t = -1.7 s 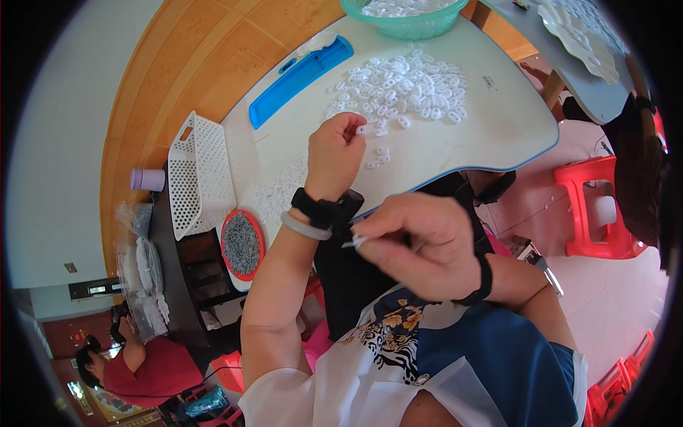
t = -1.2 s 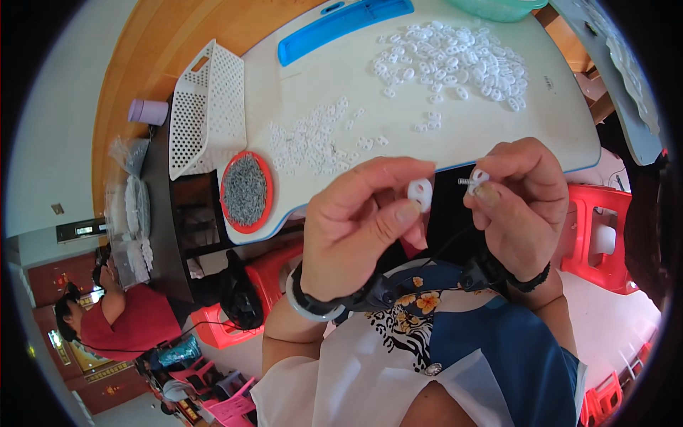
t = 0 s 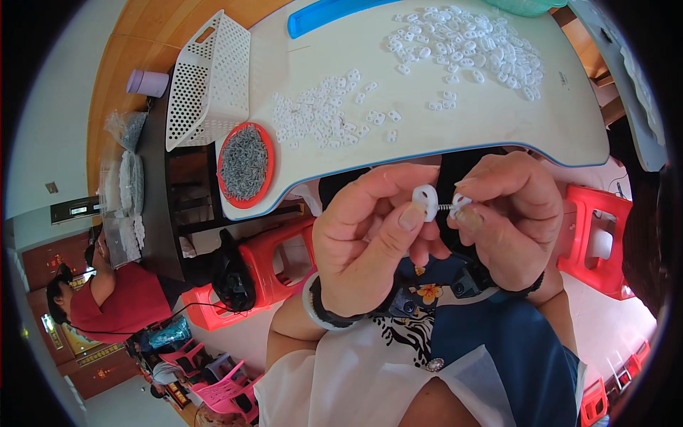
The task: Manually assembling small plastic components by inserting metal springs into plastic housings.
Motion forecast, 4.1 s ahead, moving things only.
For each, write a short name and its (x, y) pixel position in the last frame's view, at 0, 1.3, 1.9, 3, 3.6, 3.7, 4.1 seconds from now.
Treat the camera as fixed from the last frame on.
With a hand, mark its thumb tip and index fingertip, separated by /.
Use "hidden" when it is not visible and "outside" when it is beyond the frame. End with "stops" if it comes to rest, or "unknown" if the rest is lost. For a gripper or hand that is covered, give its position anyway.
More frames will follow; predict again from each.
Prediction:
white oval plastic housing: (425, 202) (412, 219) (412, 243) (415, 247) (313, 156) hidden hidden
white plastic insert with spring: (459, 206) (430, 215) (423, 241) (418, 246) (314, 156) hidden hidden
left hand: (411, 213)/(421, 168) (410, 237)/(409, 224) (399, 245)/(406, 233) (399, 249)/(413, 237) (289, 152)/(309, 170) (216, 116)/(234, 131) (212, 94)/(206, 97)
right hand: (472, 215)/(471, 194) (431, 234)/(411, 199) (413, 282)/(401, 227) (405, 273)/(411, 241) (403, 207)/(397, 166) (409, 192)/(406, 166) (410, 160)/(411, 148)

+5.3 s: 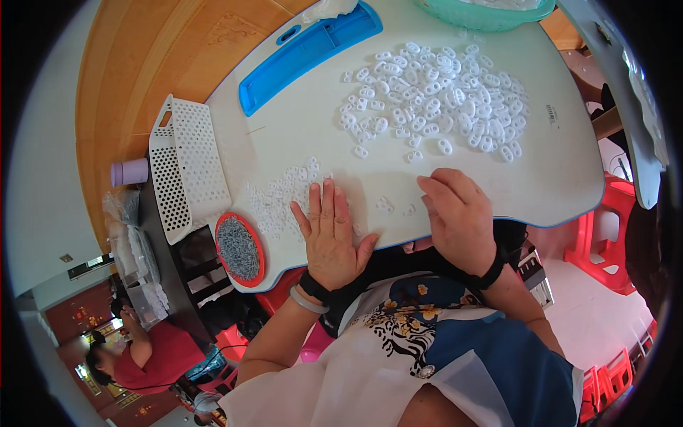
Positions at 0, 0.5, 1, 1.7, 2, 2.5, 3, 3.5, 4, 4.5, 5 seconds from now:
left hand: (373, 235)/(340, 191) (373, 237)/(336, 195) (343, 233)/(299, 205) (388, 246)/(357, 200) (385, 241)/(346, 196) (384, 237)/(343, 196) (385, 236)/(349, 194) (378, 233)/(340, 201) (374, 227)/(342, 191) stops
right hand: (430, 203)/(424, 185) (429, 204)/(428, 193) (376, 217)/(370, 207) (406, 216)/(399, 185) (396, 225)/(380, 195) (392, 205)/(361, 175) (410, 207)/(379, 179) (408, 195)/(373, 166) (422, 196)/(387, 167) (422, 210)/(394, 181) (407, 213)/(376, 192)

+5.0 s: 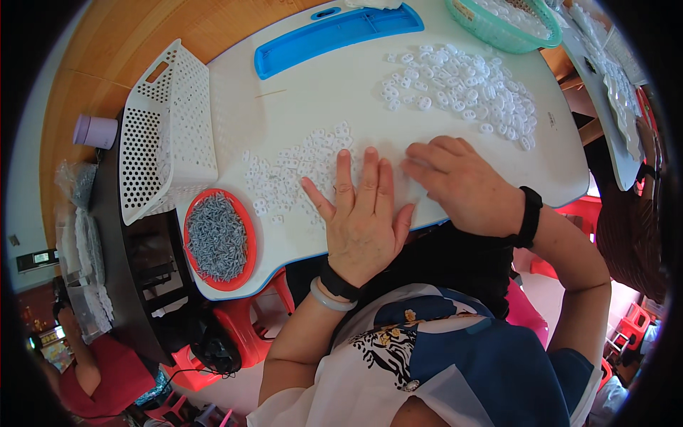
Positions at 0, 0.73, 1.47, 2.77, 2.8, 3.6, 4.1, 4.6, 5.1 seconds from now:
three white oval plastic housings: hidden hidden (453, 155) (449, 158) (451, 156) (446, 171) (441, 173) (437, 175) (432, 178)
left hand: (405, 208)/(379, 164) (405, 210)/(376, 172) (405, 211)/(375, 178) (400, 209)/(369, 174) (399, 209)/(366, 173) (397, 212)/(366, 171) (454, 223)/(452, 180) (444, 221)/(433, 172) (433, 226)/(435, 192)
right hand: (443, 192)/(418, 164) (486, 181)/(478, 146) (485, 149)/(474, 125) (485, 163)/(472, 145) (486, 166)/(473, 147) (461, 173)/(450, 158) (480, 166)/(473, 154) (463, 175)/(456, 162) (471, 174)/(467, 164)

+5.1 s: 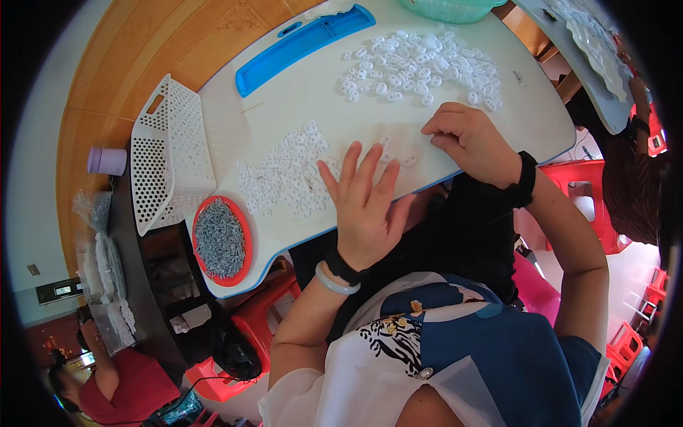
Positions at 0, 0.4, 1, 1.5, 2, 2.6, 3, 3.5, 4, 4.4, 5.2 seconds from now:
left hand: (406, 199)/(398, 165) (330, 229)/(317, 209) (233, 258)/(222, 250) (249, 254)/(239, 246) (225, 251)/(221, 250) (229, 250)/(225, 252) (223, 249)/(221, 250) (221, 248)/(220, 250) (218, 251)/(217, 250) (234, 246)/(230, 243) (221, 245)/(217, 242)
right hand: (438, 145)/(431, 136) (420, 163)/(411, 148) (424, 156)/(416, 145) (417, 152)/(414, 145) (417, 151)/(416, 144) (419, 156)/(417, 147) (406, 164)/(403, 153) (368, 192)/(360, 182) (367, 188)/(365, 184) (368, 189)/(368, 187) (369, 184)/(370, 180)

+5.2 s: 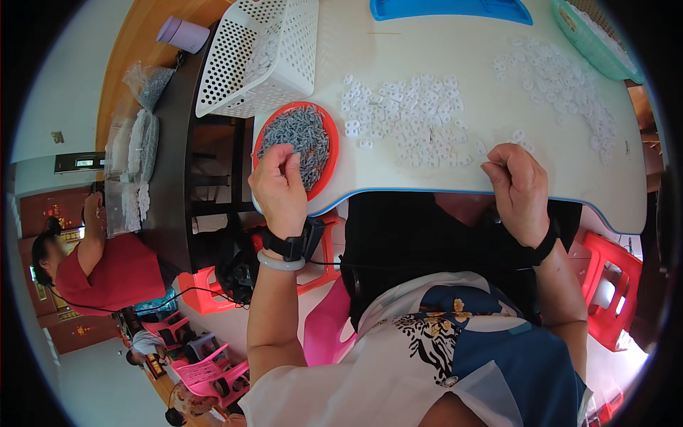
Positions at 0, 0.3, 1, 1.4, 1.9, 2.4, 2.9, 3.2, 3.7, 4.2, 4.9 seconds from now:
small metal spring: hidden hidden hidden hidden hidden hidden hidden hidden (399, 211) (461, 232) (451, 226)
left hand: (292, 158)/(290, 152) (294, 168)/(292, 162) (307, 181)/(305, 179) (309, 178)/(308, 178) (317, 177)/(316, 175) (310, 174)/(310, 171) (300, 169)/(298, 167) (294, 167)/(293, 165) (383, 209)/(384, 202) (451, 234)/(454, 225) (444, 232)/(445, 218)
right hand: (491, 165)/(497, 162) (490, 168)/(493, 164) (488, 169)/(492, 164) (487, 169)/(491, 165) (487, 169)/(491, 167) (486, 170)/(491, 167) (487, 170)/(491, 166) (490, 170)/(494, 166) (461, 230)/(462, 222) (466, 240)/(468, 242) (467, 234)/(469, 234)

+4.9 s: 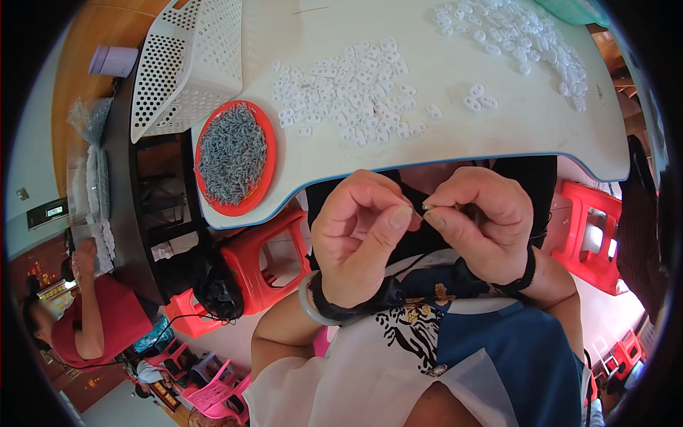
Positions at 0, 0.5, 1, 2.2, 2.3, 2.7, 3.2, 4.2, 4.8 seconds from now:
small white plastic insert: hidden hidden (436, 208) (441, 202) (443, 203) (443, 201) (439, 208) (446, 192) (476, 207)
small metal spring: (413, 209) hidden hidden (427, 206) (431, 208) (432, 207) (433, 203) (435, 194) (464, 212)
left hand: (406, 218)/(404, 201) (408, 198)/(419, 192) (405, 199)/(409, 199) (414, 204)/(417, 204) (416, 206)/(419, 205) (419, 208)/(420, 200) (421, 215)/(421, 210) (408, 190)/(428, 186) (435, 138)/(441, 122)
right hand: (435, 214)/(438, 215) (427, 205)/(430, 201) (435, 216)/(434, 188) (445, 215)/(442, 190) (447, 214)/(442, 192) (451, 210)/(447, 193) (445, 217)/(442, 199) (451, 197)/(451, 184) (479, 214)/(483, 201)

